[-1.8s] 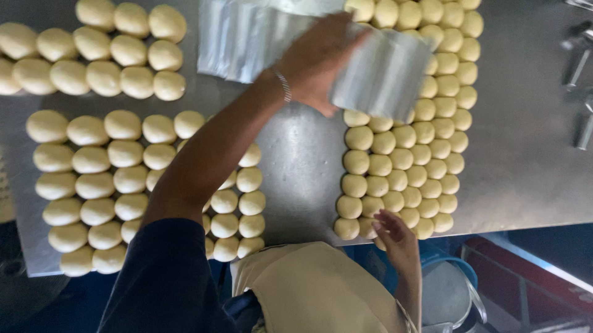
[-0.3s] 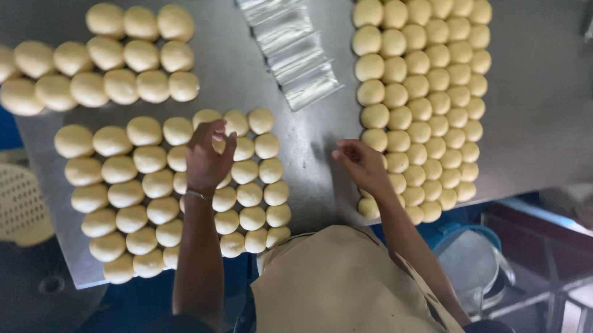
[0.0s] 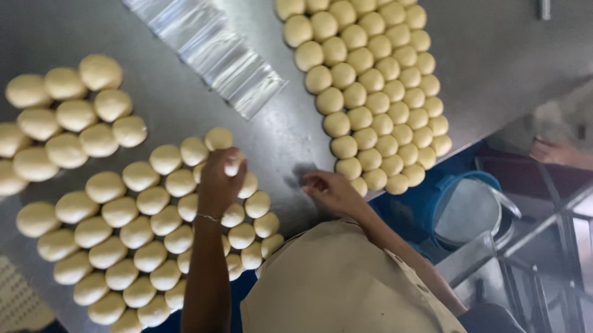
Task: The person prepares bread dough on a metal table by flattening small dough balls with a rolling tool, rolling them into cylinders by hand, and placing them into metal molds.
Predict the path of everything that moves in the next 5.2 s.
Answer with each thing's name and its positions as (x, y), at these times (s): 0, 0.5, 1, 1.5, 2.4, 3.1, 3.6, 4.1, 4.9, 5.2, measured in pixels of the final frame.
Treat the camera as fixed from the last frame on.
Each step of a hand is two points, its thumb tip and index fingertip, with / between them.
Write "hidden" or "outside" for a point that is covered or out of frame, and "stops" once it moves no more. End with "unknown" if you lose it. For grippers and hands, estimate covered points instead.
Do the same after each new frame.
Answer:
ridged metal mold tray: (199, 39) (199, 39) (189, 22) (186, 28) (218, 24) (227, 44) (220, 63) (229, 81) (223, 89) (252, 121)
left hand: (247, 162)/(238, 151) (217, 91)/(208, 87) (223, 95)/(215, 96) (243, 43)/(236, 43) (289, 38)/(285, 47) (118, 114)/(110, 108) (118, 105)/(107, 104) (149, 121)/(145, 126) (134, 140)/(131, 143) (167, 179)/(166, 179)
right hand: (306, 187)/(308, 175) (330, 195)/(333, 184) (333, 194)/(336, 184) (335, 194)/(334, 183) (317, 35)/(318, 26) (319, 44)/(320, 41) (319, 66)/(322, 65) (329, 75)/(334, 75) (338, 87)/(342, 87) (364, 105)/(365, 98)

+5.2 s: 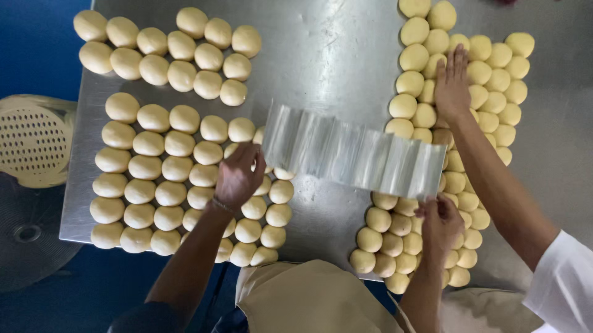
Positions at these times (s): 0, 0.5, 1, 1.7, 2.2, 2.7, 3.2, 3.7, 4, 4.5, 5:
ridged metal mold tray: (351, 153) (344, 127) (359, 46) (330, 86) (350, 81) (350, 81) (350, 81) (350, 81) (350, 81) (383, 90) (371, 89)
left hand: (258, 151)/(257, 151) (255, 110)/(252, 114) (260, 36)/(263, 32) unknown
right hand: (431, 198)/(433, 193) (421, 183)/(417, 181) (448, 92)/(442, 93) (330, 175)/(330, 178) (375, 225)/(365, 225) (475, 238)/(466, 244) (536, 205)/(547, 206) (547, 227)/(572, 236) (545, 185)/(559, 185) (509, 234)/(509, 237) (488, 239)/(476, 242)

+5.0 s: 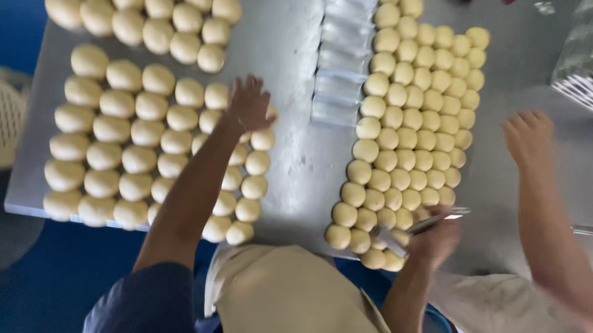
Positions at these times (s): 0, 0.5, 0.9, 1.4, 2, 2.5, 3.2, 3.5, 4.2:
steel dough roller with handle: (412, 231) (330, 146) (366, 121) (365, 247) (368, 273) (367, 263) (370, 225) (352, 156) (331, 110)
pale piece of bread dough: (269, 116) (269, 130) (310, 163) (313, 161) (312, 167) (307, 170) (308, 162) (307, 161) (303, 158)
left hand: (272, 121)/(261, 100) (274, 134)/(259, 117) (313, 163)/(313, 145) (317, 156)/(317, 151) (307, 175)/(315, 173) (299, 193)/(311, 183) (306, 199)/(311, 170) stops
right hand: (444, 208)/(433, 213) (337, 107)/(335, 121) (401, 83)/(386, 99) (379, 215)/(364, 228) (368, 233)/(353, 249) (369, 230)/(354, 247) (382, 208)/(366, 227) (379, 156)/(364, 169) (358, 142)/(345, 158)

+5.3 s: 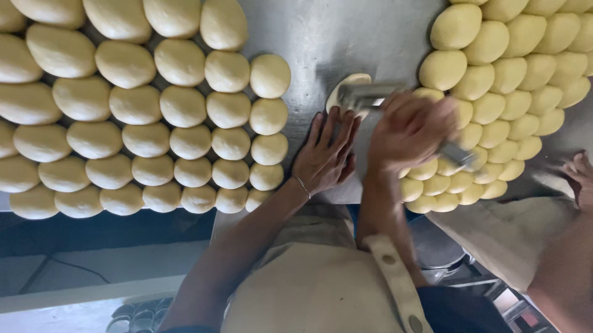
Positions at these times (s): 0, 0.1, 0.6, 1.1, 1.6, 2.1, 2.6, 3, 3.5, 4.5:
steel dough roller with handle: (398, 118) (381, 136) (393, 107) (389, 116) (417, 85) (447, 84) (415, 145) (405, 100) (423, 82) (361, 144)
pale piece of bread dough: (348, 97) (350, 99) (357, 88) (355, 85) (360, 80) (365, 82) (378, 80) (373, 77) (379, 79) (368, 91)
left hand: (353, 159)/(356, 121) (353, 165)/(355, 125) (354, 169)/(359, 127) (352, 166)/(355, 123) (359, 163)/(362, 124) (363, 163)/(369, 126) (387, 45)/(388, 39) (382, 47)/(384, 42) (378, 52)/(380, 47) (370, 63)/(382, 55)
right hand: (442, 106)/(417, 123) (410, 121)/(390, 142) (424, 89)/(400, 108) (426, 86)/(402, 103) (446, 71)/(455, 53) (503, 68)/(474, 73) (421, 141)/(416, 152) (415, 94)/(407, 92) (453, 80)/(436, 79) (389, 125)/(377, 142)

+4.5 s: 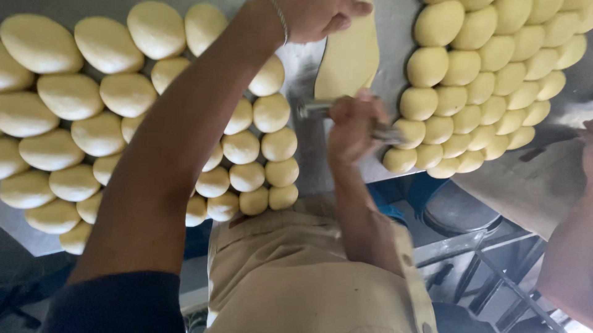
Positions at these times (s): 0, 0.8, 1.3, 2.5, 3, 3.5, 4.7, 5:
steel dough roller with handle: (347, 118) (419, 122) (331, 117) (408, 123) (435, 51) outside outside outside
pale piece of bread dough: (348, 57) (334, 68) (344, 62) (351, 70) (330, 68) (326, 75) (327, 83) (330, 84)
left hand: (347, 24)/(360, 12) (337, 28)/(347, 20) (367, 16)/(355, 24) unknown
right hand: (375, 92)/(365, 114) (447, 101)/(442, 115) (348, 94)/(331, 117) (409, 113)/(414, 126) outside outside (338, 63)/(335, 43) (341, 62)/(345, 58)

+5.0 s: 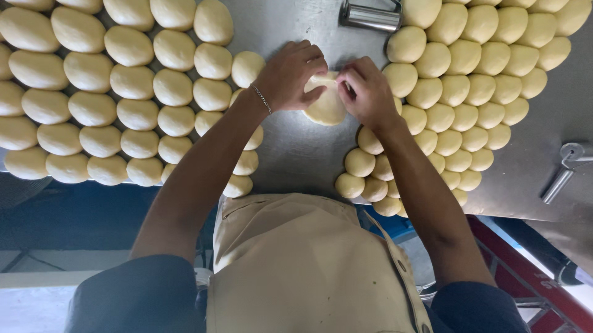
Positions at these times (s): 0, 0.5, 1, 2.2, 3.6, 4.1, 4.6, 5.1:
pale piece of bread dough: (325, 99) (326, 98) (326, 98) (323, 104) (325, 108) (318, 98) (323, 102) (305, 95)
left hand: (319, 89)/(318, 77) (317, 84)/(323, 76) (318, 89)/(322, 79) (312, 103)/(318, 95) (306, 110)/(315, 99) (313, 112)/(321, 87) (320, 119)/(331, 90) (306, 104)/(313, 76)
right hand: (337, 84)/(340, 80) (334, 80)/(336, 66) (329, 90)/(335, 83) (331, 107)/(333, 100) (341, 125)/(353, 111) (386, 138)/(398, 133) (401, 149)/(412, 145) (392, 170)/(399, 170)

